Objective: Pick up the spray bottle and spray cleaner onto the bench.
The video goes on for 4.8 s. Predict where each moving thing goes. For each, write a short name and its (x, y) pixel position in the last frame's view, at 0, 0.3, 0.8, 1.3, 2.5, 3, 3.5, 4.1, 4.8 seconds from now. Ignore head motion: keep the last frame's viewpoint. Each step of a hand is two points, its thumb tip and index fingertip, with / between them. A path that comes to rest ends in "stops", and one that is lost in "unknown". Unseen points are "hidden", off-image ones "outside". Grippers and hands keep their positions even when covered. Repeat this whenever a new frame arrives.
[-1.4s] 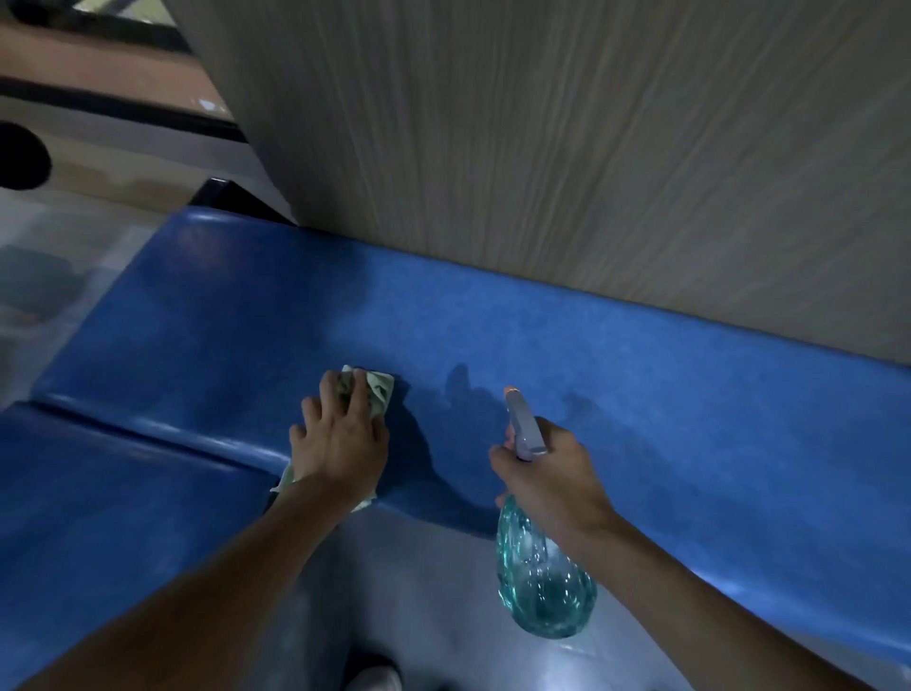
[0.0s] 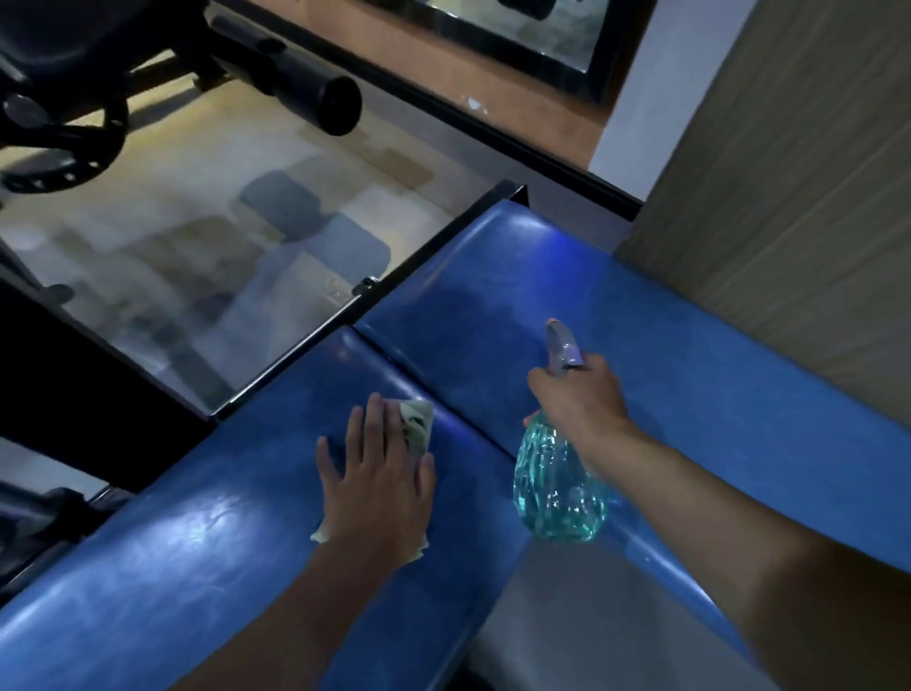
teal spray bottle: (559, 453) (554, 502) (562, 629) outside outside outside hidden hidden hidden
light green towel: (387, 473) (370, 497) (315, 645) outside outside outside outside hidden hidden
left hand: (419, 458)/(385, 422) (400, 480)/(366, 443) (336, 606)/(311, 553) outside/(227, 663) outside outside outside unknown
right hand: (534, 374)/(543, 380) (515, 421)/(522, 431) (482, 548)/(485, 556) outside outside outside unknown

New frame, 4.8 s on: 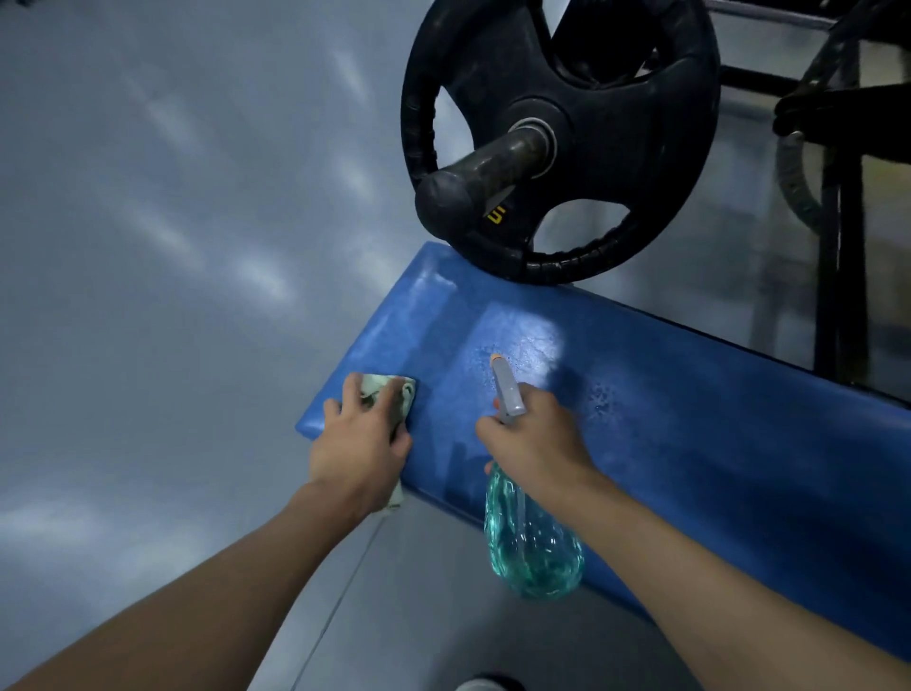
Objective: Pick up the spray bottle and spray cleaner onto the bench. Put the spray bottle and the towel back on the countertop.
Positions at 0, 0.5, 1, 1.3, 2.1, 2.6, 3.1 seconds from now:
teal spray bottle: (528, 502) (856, 648) hidden hidden hidden hidden hidden
light green towel: (379, 433) (582, 454) hidden hidden hidden hidden hidden
left hand: (400, 422)/(397, 381) (604, 453)/(616, 402) unknown
right hand: (485, 424)/(493, 425) (798, 510)/(824, 520) unknown

